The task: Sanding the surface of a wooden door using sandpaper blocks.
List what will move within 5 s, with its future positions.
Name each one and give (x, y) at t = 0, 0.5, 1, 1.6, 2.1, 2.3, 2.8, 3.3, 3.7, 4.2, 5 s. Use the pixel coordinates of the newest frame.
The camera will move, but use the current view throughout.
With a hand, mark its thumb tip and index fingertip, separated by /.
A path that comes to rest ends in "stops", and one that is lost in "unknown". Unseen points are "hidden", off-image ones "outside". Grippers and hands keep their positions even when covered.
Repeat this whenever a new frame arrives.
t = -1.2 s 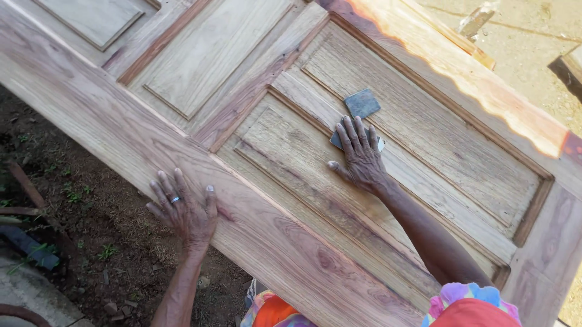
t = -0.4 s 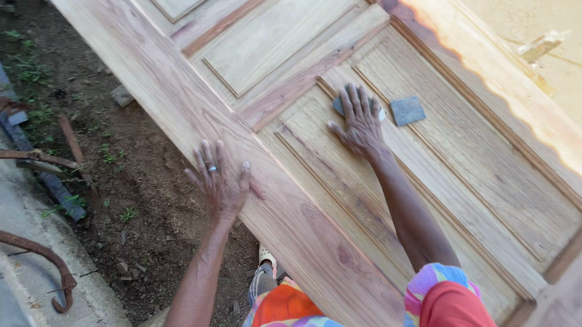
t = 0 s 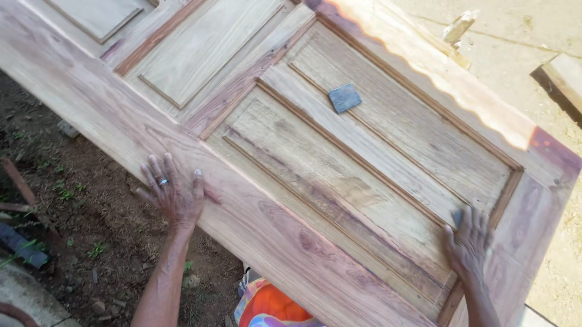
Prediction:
dark gray sanding block with white edge: (469, 223) (379, 161) (298, 92) (340, 132) (479, 221) (426, 189) (310, 106) (284, 83) (404, 174) (452, 214) (289, 91)
left hand: (201, 172)/(165, 153) (200, 172)/(165, 152) (200, 172)/(167, 153) (197, 175)/(163, 158) (184, 178)/(157, 161) (193, 176)/(162, 156) (200, 173)/(167, 154) (201, 177)/(167, 158) (199, 176)/(167, 157) stops
right hand: (437, 225)/(459, 202) (347, 183)/(365, 145) (266, 115)/(281, 78) (309, 154)/(324, 117) (434, 227)/(468, 203) (389, 205)/(414, 173) (282, 134)/(290, 94) (254, 105)/(268, 72) (376, 187)/(391, 157) (420, 230)/(443, 198) (262, 119)/(271, 79)

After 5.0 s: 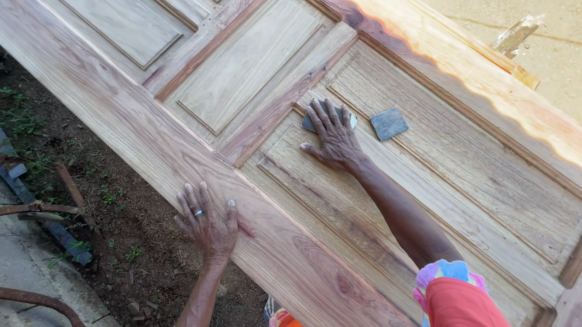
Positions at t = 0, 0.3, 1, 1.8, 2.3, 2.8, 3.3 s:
dark gray sanding block with white edge: (328, 120) (313, 103) (517, 262) (347, 140) (329, 125) (520, 261) (528, 261)
left hand: (233, 202)/(200, 183) (234, 202)/(200, 184) (232, 208)/(195, 192) (232, 204)/(196, 187) (241, 214)/(214, 190) (371, 197)/(375, 158) (400, 132)/(400, 106)
right hand: (299, 149)/(310, 107) (283, 127)/(294, 87) (474, 273)/(497, 241) (318, 166)/(329, 126) (302, 147)/(317, 111) (492, 254)/(522, 240) (496, 253)/(526, 240)

